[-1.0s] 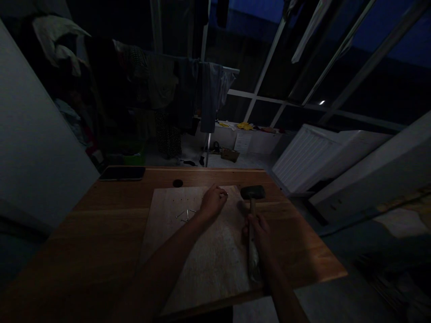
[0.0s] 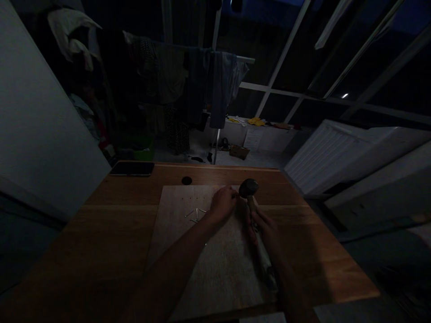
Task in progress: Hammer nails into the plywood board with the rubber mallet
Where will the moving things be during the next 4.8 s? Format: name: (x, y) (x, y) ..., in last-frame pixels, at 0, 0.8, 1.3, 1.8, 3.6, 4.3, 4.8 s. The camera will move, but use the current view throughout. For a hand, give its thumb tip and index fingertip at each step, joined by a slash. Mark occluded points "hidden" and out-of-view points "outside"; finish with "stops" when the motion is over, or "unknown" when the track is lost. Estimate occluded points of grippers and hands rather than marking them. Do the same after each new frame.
left hand: (236, 197)/(240, 199) (234, 192)/(236, 192) (206, 212)/(210, 213) (224, 195)/(229, 194) (226, 198)/(232, 197) (199, 213)/(202, 207) (202, 212)/(207, 213)
right hand: (251, 210)/(248, 217) (252, 210)/(250, 215) (251, 211)/(249, 215) (249, 211)/(248, 215) (243, 215)/(238, 214) (246, 218)/(242, 212) (247, 217)/(245, 210)

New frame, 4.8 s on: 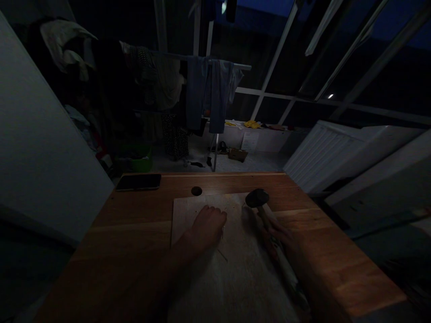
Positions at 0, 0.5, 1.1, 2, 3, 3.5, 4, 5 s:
rubber mallet: (271, 236) (270, 222) (255, 212) (250, 215) (250, 216) (249, 215) (246, 212) (241, 219)
metal nail: hidden (232, 201) (224, 187) (225, 191) hidden hidden hidden hidden
left hand: (218, 224)/(222, 224) (231, 204)/(235, 203) (223, 189)/(224, 189) (225, 194)/(227, 191) (220, 204)/(222, 193) (218, 206)/(220, 205) (218, 195)/(218, 194) (218, 196)/(221, 188)
right hand: (267, 226)/(262, 219) (262, 200)/(257, 204) (248, 192)/(241, 193) (242, 199)/(235, 195) (241, 201)/(235, 197) (241, 200)/(234, 197) (237, 196)/(232, 194) (233, 202)/(229, 205)

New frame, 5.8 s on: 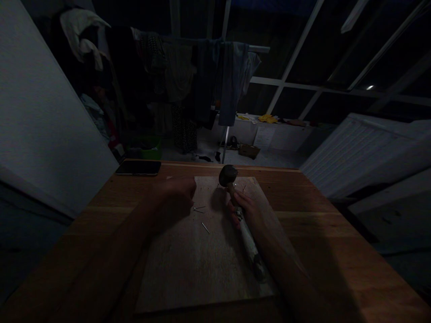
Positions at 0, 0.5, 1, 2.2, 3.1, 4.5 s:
rubber mallet: (239, 214) (238, 215) (238, 215) (226, 216) stops
right hand: (230, 193)/(229, 200) (230, 194)/(228, 199) (229, 194)/(228, 201) (218, 194)/(215, 196) (222, 192)/(217, 192) (220, 194)/(216, 195)

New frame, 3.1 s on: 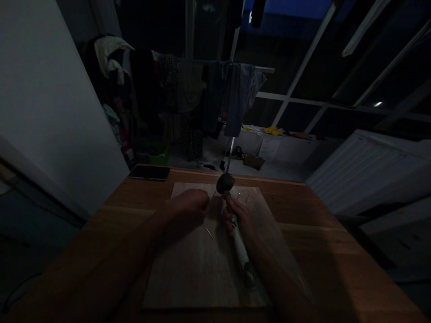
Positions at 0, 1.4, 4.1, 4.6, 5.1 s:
rubber mallet: (234, 222) (232, 222) (232, 219) (232, 219) (218, 221)
left hand: (204, 213)/(202, 213) (204, 197)/(204, 203) unknown
right hand: (227, 199)/(222, 199) (225, 201)/(221, 202) (225, 201)/(223, 200) (224, 199)/(221, 200) (212, 199)/(207, 197)

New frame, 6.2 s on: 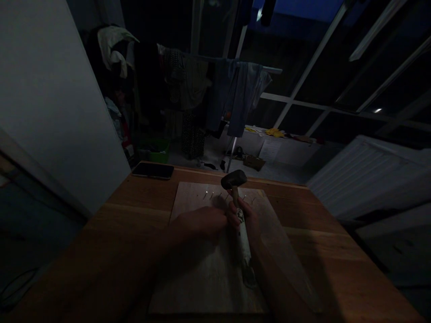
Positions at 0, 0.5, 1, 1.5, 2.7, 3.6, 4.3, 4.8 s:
rubber mallet: (240, 218) (233, 219) (226, 221) (219, 223) (239, 253) (262, 254) stops
plywood board: (223, 239) (223, 239) (223, 239) (223, 239) (223, 239) (224, 237) (303, 243) (265, 241)
metal nail: (204, 206) (196, 185) (199, 191) (198, 191) (198, 195) stops
left hand: (214, 239)/(221, 240) (198, 186)/(199, 182) (198, 193)/(201, 191) (197, 194)/(201, 187) (178, 227)/(183, 217) (174, 288)/(183, 255) (290, 311)/(287, 279) (229, 269)/(227, 258)

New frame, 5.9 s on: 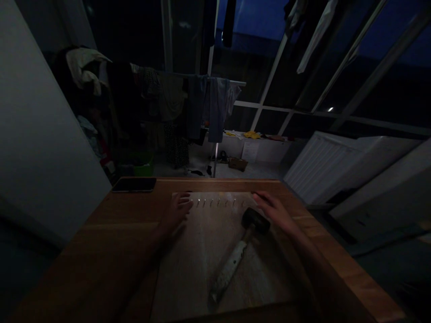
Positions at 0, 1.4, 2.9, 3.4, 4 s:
plywood board: (219, 247) (219, 247) (179, 246) (118, 255) (183, 248)
left hand: (193, 202)/(189, 198) (209, 202)/(212, 204) (133, 284)/(148, 269) unknown
right hand: (253, 196)/(251, 195) (224, 201)/(218, 199) (237, 268)/(233, 246) (171, 296)/(163, 270) (241, 264)/(233, 256)

